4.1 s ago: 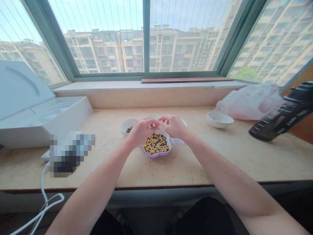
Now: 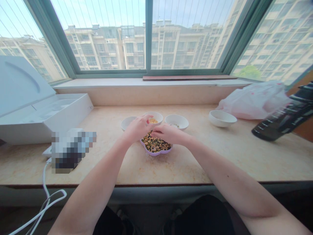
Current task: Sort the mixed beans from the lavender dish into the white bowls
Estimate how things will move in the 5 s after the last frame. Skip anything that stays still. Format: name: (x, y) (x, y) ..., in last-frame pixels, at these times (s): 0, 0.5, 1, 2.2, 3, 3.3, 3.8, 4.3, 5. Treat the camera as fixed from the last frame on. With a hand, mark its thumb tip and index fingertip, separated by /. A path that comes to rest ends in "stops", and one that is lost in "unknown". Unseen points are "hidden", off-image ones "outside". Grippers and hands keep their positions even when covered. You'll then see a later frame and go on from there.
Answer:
small green mung bean: (152, 134) (162, 117) (167, 110) (176, 117) hidden hidden hidden hidden hidden
black bean: hidden hidden hidden hidden hidden (158, 124) (148, 111) (145, 110) hidden
left hand: (151, 124)/(153, 119) (152, 126)/(155, 127) (154, 129)/(158, 130) (155, 143)/(158, 146) (158, 142)/(158, 146) (158, 126)/(159, 130) (149, 109)/(149, 116) (146, 112)/(144, 114) (135, 124)/(132, 126)
right hand: (151, 134)/(156, 139) (164, 109)/(166, 121) (168, 109)/(170, 117) (180, 118)/(175, 120) (159, 124)/(159, 127) (156, 125)/(158, 129) (157, 125)/(157, 130) (157, 126)/(157, 129) (155, 141)/(158, 140)

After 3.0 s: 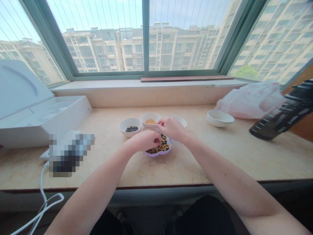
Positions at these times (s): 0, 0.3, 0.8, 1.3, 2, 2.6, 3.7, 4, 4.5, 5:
black bean: hidden (157, 125) (146, 113) (143, 112) hidden hidden hidden hidden hidden hidden
yellow soybean: hidden hidden hidden hidden hidden (155, 137) (155, 122) (154, 124) (156, 117) hidden
left hand: (157, 143)/(156, 147) (157, 127)/(157, 131) (147, 111)/(147, 118) (144, 113)/(142, 115) (133, 126)/(131, 128) (134, 125)/(132, 128) unknown
right hand: (157, 125)/(157, 128) (155, 126)/(156, 130) (155, 126)/(156, 131) (155, 127)/(156, 130) (154, 142)/(157, 141) (155, 137)/(158, 140) (154, 121)/(159, 129) (153, 124)/(155, 128) (158, 119)/(154, 119) (161, 119)/(158, 120)

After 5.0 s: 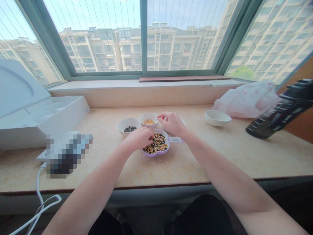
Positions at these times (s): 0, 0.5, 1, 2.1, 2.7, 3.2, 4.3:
yellow soybean: hidden (153, 140) (149, 117) (148, 115) (155, 123) (146, 116) hidden
left hand: (151, 141)/(150, 144) (151, 139)/(150, 144) (151, 116)/(151, 121) (150, 114)/(148, 119) (153, 129)/(153, 131) (146, 120)/(147, 117) (147, 125)/(149, 123)
right hand: (159, 119)/(157, 119) (157, 121)/(155, 123) (156, 123)/(154, 125) (155, 124)/(154, 125) (156, 123)/(155, 125) (157, 122)/(156, 124) (148, 143)/(149, 145)

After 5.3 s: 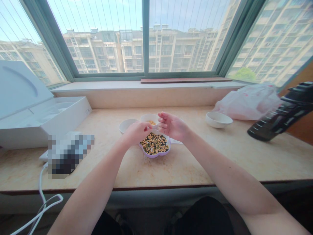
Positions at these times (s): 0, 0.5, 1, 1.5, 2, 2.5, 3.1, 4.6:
yellow soybean: (159, 116) (156, 116) (154, 121) (155, 118) hidden hidden hidden hidden
yellow soybean: hidden hidden hidden hidden hidden (154, 142) (148, 117) (150, 117)
left hand: (149, 130)/(151, 132) (150, 131)/(153, 134) (151, 131)/(152, 135) (150, 135)/(150, 141) (152, 142)/(152, 147) (151, 141)/(151, 146) (149, 117)/(147, 122) (149, 119)/(150, 119)
right hand: (160, 114)/(159, 115) (157, 116)/(155, 119) (154, 124)/(152, 124) (156, 119)/(154, 120) (156, 123)/(153, 122) (157, 125)/(155, 125) (156, 125)/(154, 126) (158, 123)/(156, 125)

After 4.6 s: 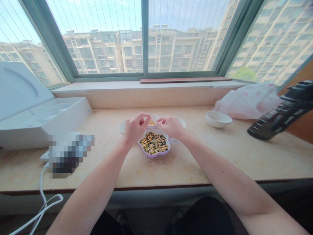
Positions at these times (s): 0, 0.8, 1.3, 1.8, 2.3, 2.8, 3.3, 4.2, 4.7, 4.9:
yellow soybean: hidden hidden hidden (153, 142) (154, 122) (161, 114) (157, 118) (156, 118) hidden hidden
left hand: (148, 119)/(150, 119) (147, 121)/(148, 118) (145, 123)/(147, 121) (151, 128)/(153, 129) (150, 130)/(151, 134) (153, 135)/(156, 139) (155, 136)/(155, 141) (151, 144)/(152, 146) stops
right hand: (157, 123)/(156, 124) (154, 139)/(153, 141) (156, 146)/(157, 148) (152, 141)/(155, 144) (151, 121)/(156, 129) (158, 111)/(163, 122) (156, 117)/(161, 125) (156, 119)/(155, 121) (155, 121)/(154, 122) (155, 122)/(154, 122)

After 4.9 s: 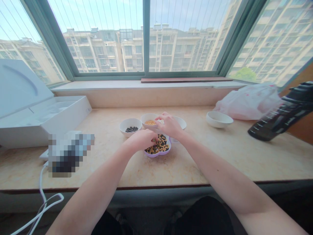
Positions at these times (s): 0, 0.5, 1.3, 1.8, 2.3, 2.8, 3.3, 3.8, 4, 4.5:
yellow soybean: hidden (160, 137) (145, 110) (149, 114) (154, 120) (149, 118) hidden hidden hidden hidden
left hand: (153, 143)/(154, 146) (159, 139)/(158, 143) (148, 108)/(147, 118) (153, 116)/(149, 119) (152, 122)/(153, 123) (149, 119)/(149, 120) (149, 121)/(150, 119) (149, 123)/(151, 122) stops
right hand: (156, 122)/(155, 122) (157, 122)/(156, 123) (155, 126)/(155, 128) (156, 125)/(155, 127) (157, 124)/(156, 126) (157, 135)/(155, 137) (157, 148)/(160, 147) (156, 143)/(159, 146) (155, 143)/(159, 146) (154, 139)/(158, 144)

